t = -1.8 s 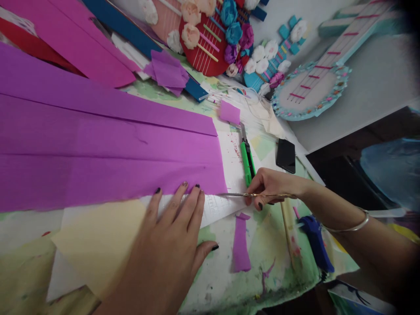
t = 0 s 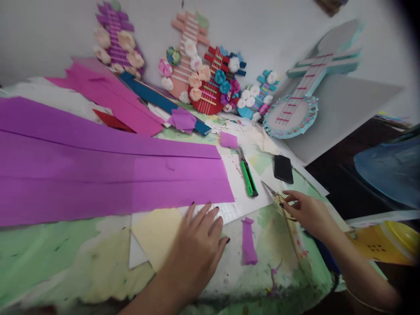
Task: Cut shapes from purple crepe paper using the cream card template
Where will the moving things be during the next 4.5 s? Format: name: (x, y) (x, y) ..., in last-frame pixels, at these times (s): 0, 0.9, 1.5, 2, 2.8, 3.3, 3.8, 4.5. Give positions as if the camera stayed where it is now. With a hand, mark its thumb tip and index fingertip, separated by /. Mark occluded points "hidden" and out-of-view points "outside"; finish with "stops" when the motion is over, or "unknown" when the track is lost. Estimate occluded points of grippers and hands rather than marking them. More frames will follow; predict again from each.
large purple crepe paper sheet: (112, 171) (113, 168) outside (128, 134) (208, 172) (209, 169) stops
green and black utility knife: (247, 176) (247, 176) (247, 176) (249, 168) (288, 172) (285, 171) (310, 187) (310, 187)
left hand: (224, 235)/(223, 221) (159, 142)/(160, 137) outside unknown
right hand: (283, 203)/(281, 197) (242, 226)/(238, 215) (248, 232)/(246, 218) (249, 179)/(250, 176) (282, 175)/(284, 177) (281, 174)/(281, 175) (260, 188)/(248, 186) (259, 178)/(252, 179)

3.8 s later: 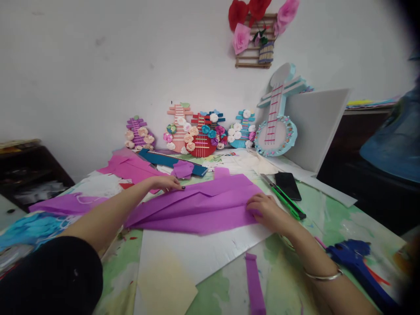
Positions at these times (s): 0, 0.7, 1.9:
right hand: (259, 214)/(247, 215) (254, 204)/(249, 206) (248, 215)/(246, 219)

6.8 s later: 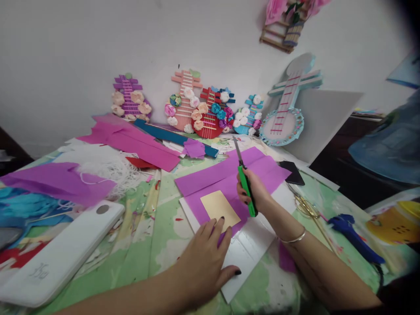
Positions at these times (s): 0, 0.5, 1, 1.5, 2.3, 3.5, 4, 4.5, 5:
green and black utility knife: (246, 186) (239, 197) (239, 198) (238, 198) (239, 202) (228, 197) (227, 200) (232, 202) (234, 209)
cream card template: (220, 210) (220, 210) (220, 210) (220, 210) (219, 211) (217, 211) (217, 212) (217, 212) (215, 219)
left hand: (240, 269)/(232, 229) (233, 272)/(231, 231) (233, 271)/(232, 231) (233, 271)/(231, 231) (231, 270)/(227, 247) (233, 273)/(252, 245) unknown
right hand: (242, 168)/(242, 181) (239, 194)/(234, 187) (240, 199)/(232, 188) (240, 200)/(230, 188) (219, 209)/(234, 200) (212, 214)/(225, 198) (212, 215)/(224, 203) (221, 213)/(228, 202) (221, 215)/(227, 211)

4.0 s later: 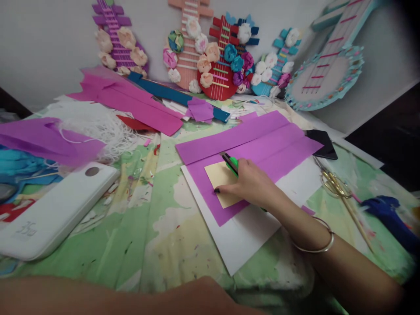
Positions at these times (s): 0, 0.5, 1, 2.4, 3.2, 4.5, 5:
green and black utility knife: (238, 171) (244, 173) (246, 182) (242, 183) stops
cream card template: (224, 184) (225, 184) (221, 192) (220, 198) stops
right hand: (218, 186)/(234, 174) (229, 185)/(239, 174) (228, 188)/(236, 184) (227, 192)/(235, 186) stops

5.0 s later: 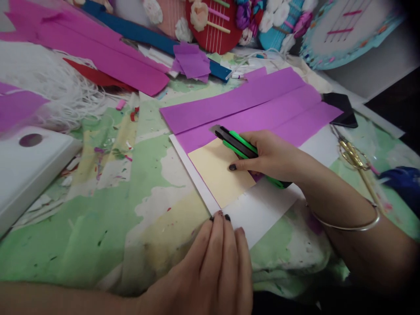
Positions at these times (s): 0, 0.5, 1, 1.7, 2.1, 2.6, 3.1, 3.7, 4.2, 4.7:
green and black utility knife: (249, 155) (246, 153) (246, 152) (244, 151) (244, 152) (247, 153) (247, 153) (245, 152) (244, 151) (274, 150)
cream card template: (220, 173) (230, 168) (234, 168) (233, 168) (230, 167) (221, 166) (219, 166) (227, 164) (230, 159) (237, 168)
left hand: (242, 272)/(242, 237) (238, 266)/(234, 204) (240, 267)/(236, 205) (240, 267)/(235, 205) (240, 265)/(235, 203) (244, 266)/(235, 205) (244, 265)/(234, 204) (241, 265)/(235, 204) (247, 216)/(232, 197) (224, 192)/(231, 181)
right hand: (231, 166)/(243, 158) (233, 166)/(238, 158) (232, 165)/(243, 158) (230, 165)/(240, 156) (230, 165)/(243, 158) (231, 164)/(244, 160) (232, 164)/(243, 160) (231, 165)/(246, 158) (234, 163)/(248, 156) (260, 127)/(248, 103)

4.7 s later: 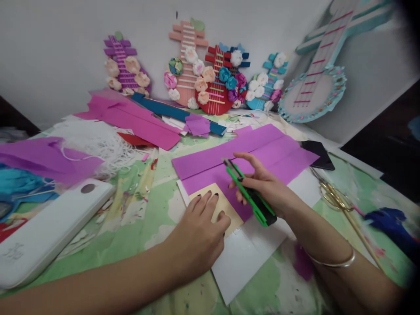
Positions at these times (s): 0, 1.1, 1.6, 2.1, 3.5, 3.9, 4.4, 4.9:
green and black utility knife: (252, 196) (261, 180) (262, 179) (268, 184) (259, 189) (258, 189) (257, 189) (260, 191)
left hand: (217, 231)/(223, 220) (226, 235)/(227, 203) (210, 212)/(227, 205) (220, 225)/(226, 206) stops
right hand: (239, 180)/(233, 160) (229, 177)/(229, 169) (233, 178)/(226, 171) (229, 180)/(229, 179) (224, 184)/(222, 181) stops

